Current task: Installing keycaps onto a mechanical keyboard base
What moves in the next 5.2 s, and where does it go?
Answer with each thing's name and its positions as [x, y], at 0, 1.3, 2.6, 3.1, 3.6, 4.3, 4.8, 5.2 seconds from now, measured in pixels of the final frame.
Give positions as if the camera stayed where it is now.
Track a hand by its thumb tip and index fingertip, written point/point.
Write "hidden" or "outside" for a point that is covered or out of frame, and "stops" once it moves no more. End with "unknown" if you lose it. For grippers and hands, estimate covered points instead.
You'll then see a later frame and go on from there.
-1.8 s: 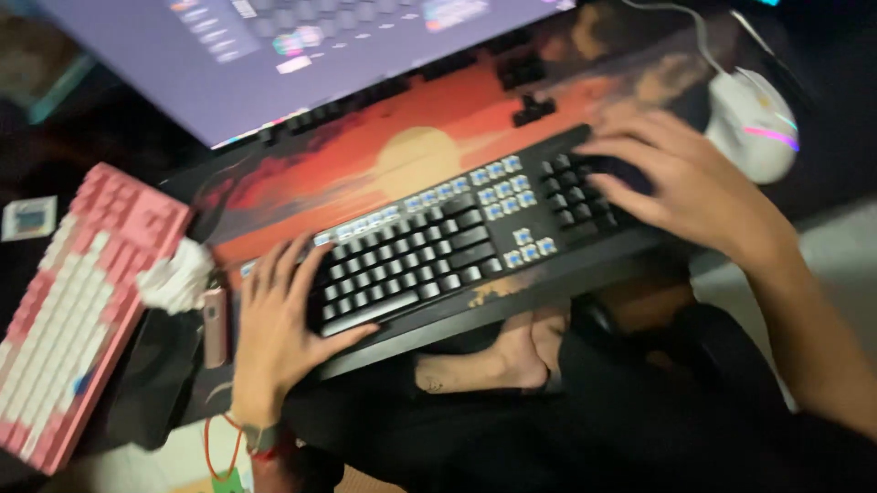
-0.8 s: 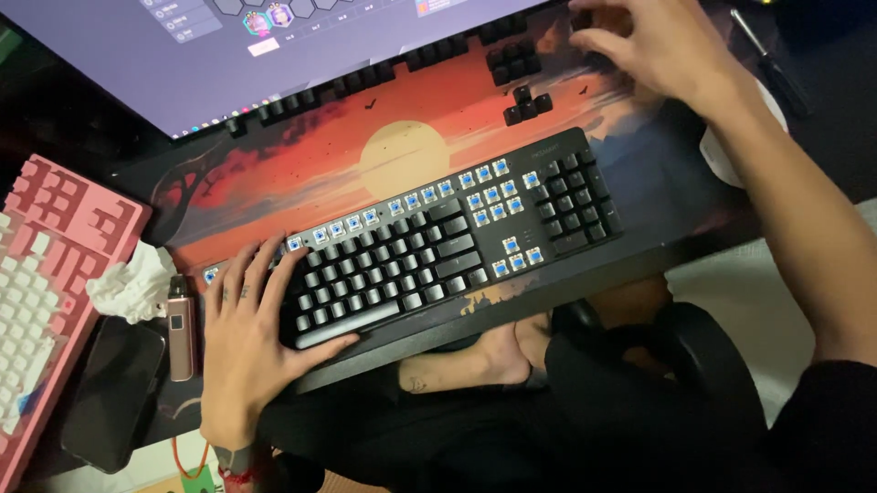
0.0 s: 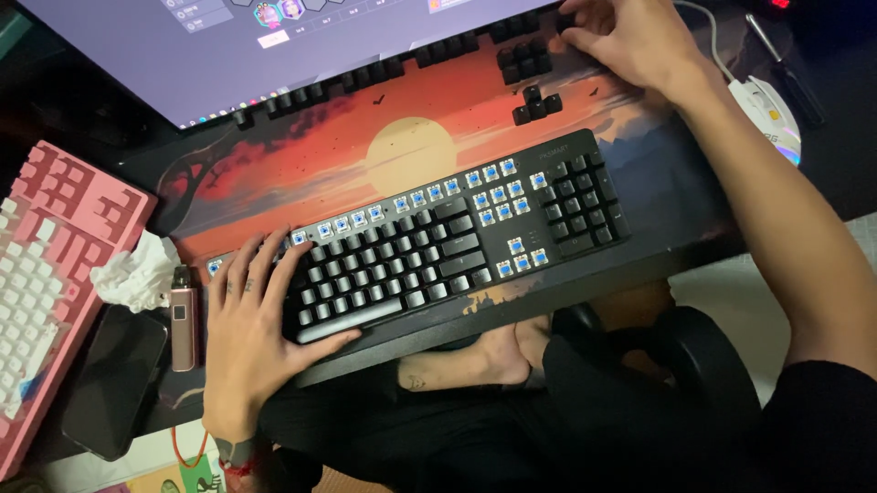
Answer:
black square keycap: [558, 171] [560, 174] [579, 17] stops
black square keycap: [577, 164] [577, 164] [577, 164] [577, 164] [577, 164] [577, 163] [594, 138] [605, 12]
right hand: [572, 39]/[572, 10] [568, 193]/[561, 164] [584, 33]/[586, 6] [587, 31]/[587, 6] [591, 30]/[588, 6] [588, 184]/[581, 160] [599, 152]/[593, 129] [614, 24]/[615, 19]

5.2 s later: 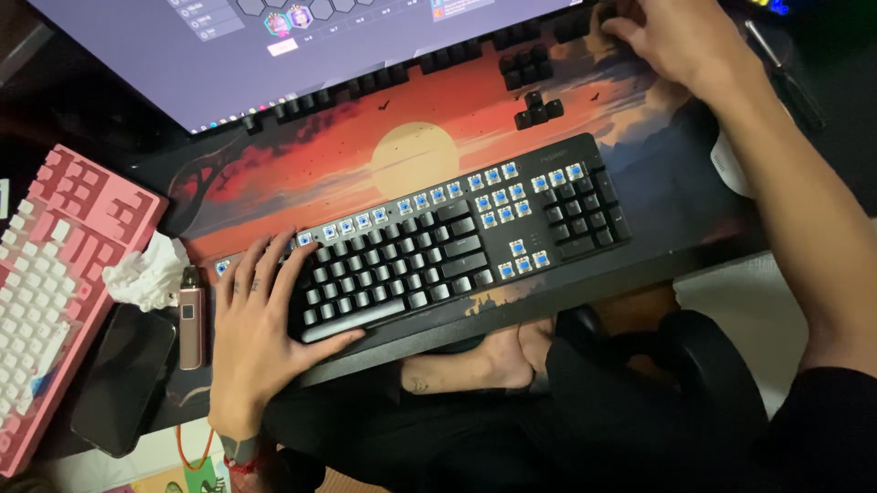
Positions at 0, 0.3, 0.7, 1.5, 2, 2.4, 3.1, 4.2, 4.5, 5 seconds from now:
black square keycap: [596, 163] [596, 163] [596, 163] [595, 161] [606, 123] [613, 15] stops
black square keycap: [547, 199] [547, 199] [547, 199] [547, 199] [547, 199] [547, 199] [547, 199] [547, 193] [546, 194] [587, 63]
right hand: [616, 26]/[617, 21] [618, 27]/[626, 21] [614, 27]/[619, 19] [613, 184]/[595, 152] [614, 118]/[608, 90] [627, 11]/[650, 14] [628, 13]/[651, 25] [568, 203]/[557, 182] [560, 214]/[547, 188] [590, 83]/[579, 56]

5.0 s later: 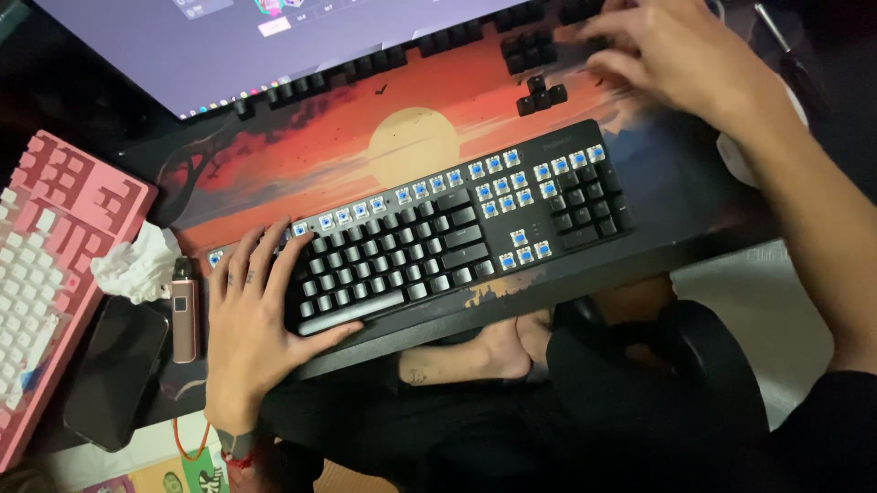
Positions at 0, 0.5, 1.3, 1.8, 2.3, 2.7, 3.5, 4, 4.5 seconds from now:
black square keycap: [592, 48] [580, 38] [576, 32] stops
black square keycap: [569, 182] [569, 182] [569, 182] [569, 182] [569, 182] [569, 186] [576, 179] [602, 36] [597, 31]
right hand: [595, 69]/[583, 41] [587, 49]/[588, 15] [589, 41]/[590, 13] [588, 40]/[587, 12] [598, 155]/[593, 136] [580, 216]/[572, 194] [585, 197]/[587, 174] [618, 58]/[603, 37] [611, 40]/[605, 9]

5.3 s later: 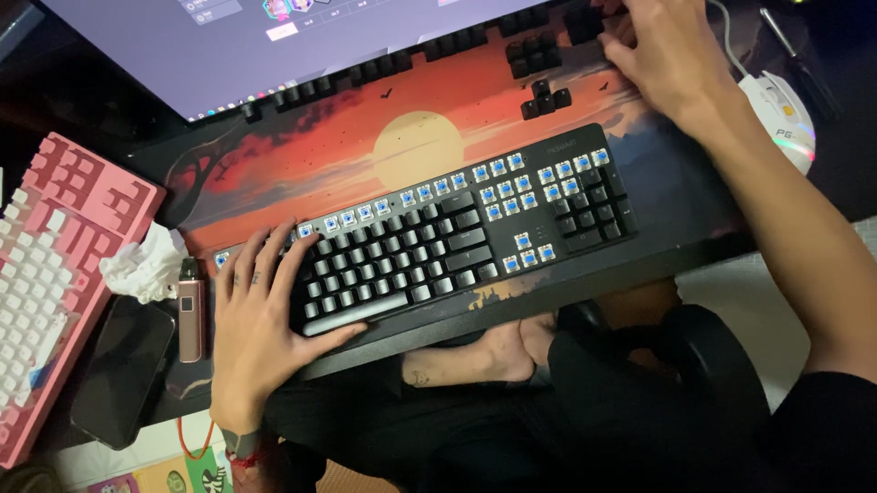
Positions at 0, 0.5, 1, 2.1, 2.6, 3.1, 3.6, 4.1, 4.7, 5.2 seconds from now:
black square keycap: [591, 179] [591, 179] [588, 176] [615, 32] [614, 33] [608, 24] stops
right hand: [610, 41]/[607, 9] [624, 180]/[609, 156] [602, 205]/[588, 172] [630, 41]/[622, 13] [629, 37]/[623, 19] [622, 34]/outside [625, 34]/outside [629, 190]/[612, 166] [636, 216]/[610, 166] [635, 220]/[630, 167]

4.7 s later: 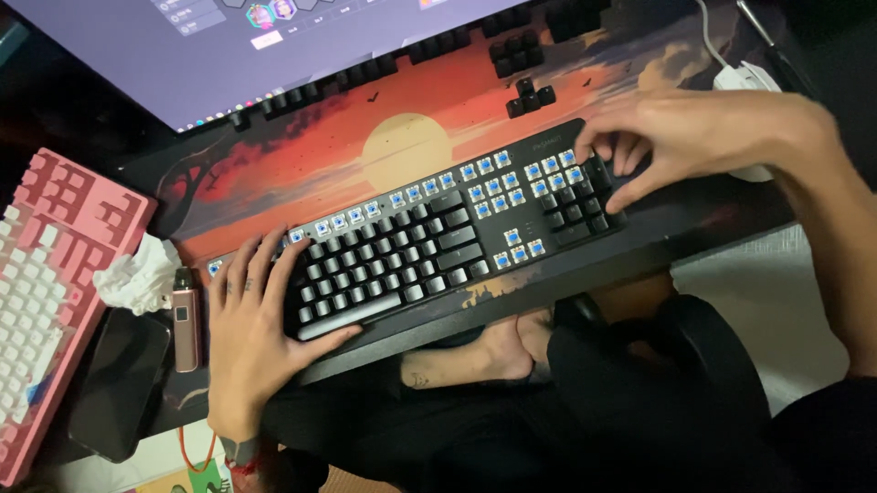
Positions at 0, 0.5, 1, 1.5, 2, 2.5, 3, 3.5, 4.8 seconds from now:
long black plus keycap: [599, 177] [603, 175] [598, 172] [591, 169] [606, 113] [636, 52] [617, 28] stops
right hand: [621, 211]/[594, 164] [621, 216]/[613, 164] [606, 201]/[592, 167] [600, 192]/[586, 160] [620, 137]/[603, 104] [631, 67]/[639, 45] [623, 43]/[634, 12] [618, 40]/[631, 9] [605, 236]/[612, 188]

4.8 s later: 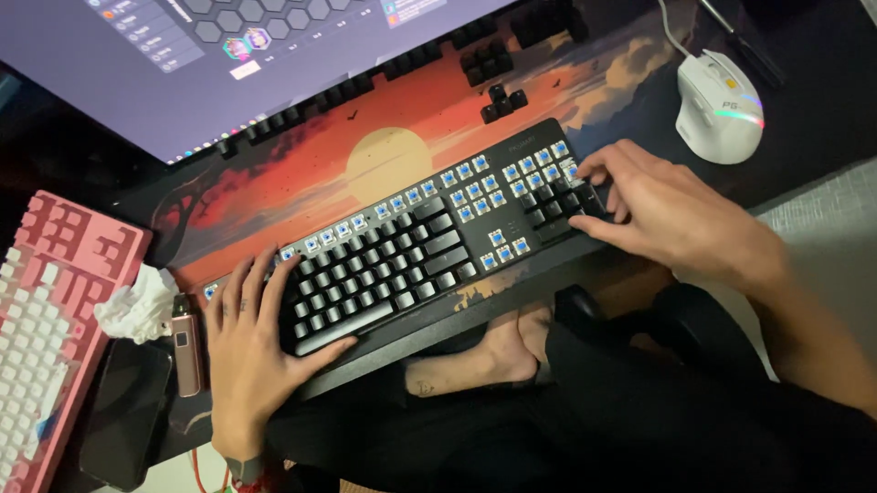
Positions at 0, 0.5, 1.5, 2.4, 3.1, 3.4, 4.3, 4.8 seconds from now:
long black enter keycap: [592, 201] [590, 207] [587, 197] [608, 55] [604, 67] [604, 66] [595, 60] [593, 58]
right hand: [585, 228]/[588, 181] [585, 238]/[586, 197] [571, 217]/[575, 182] [604, 68]/[608, 39] [594, 71]/[606, 7] stops

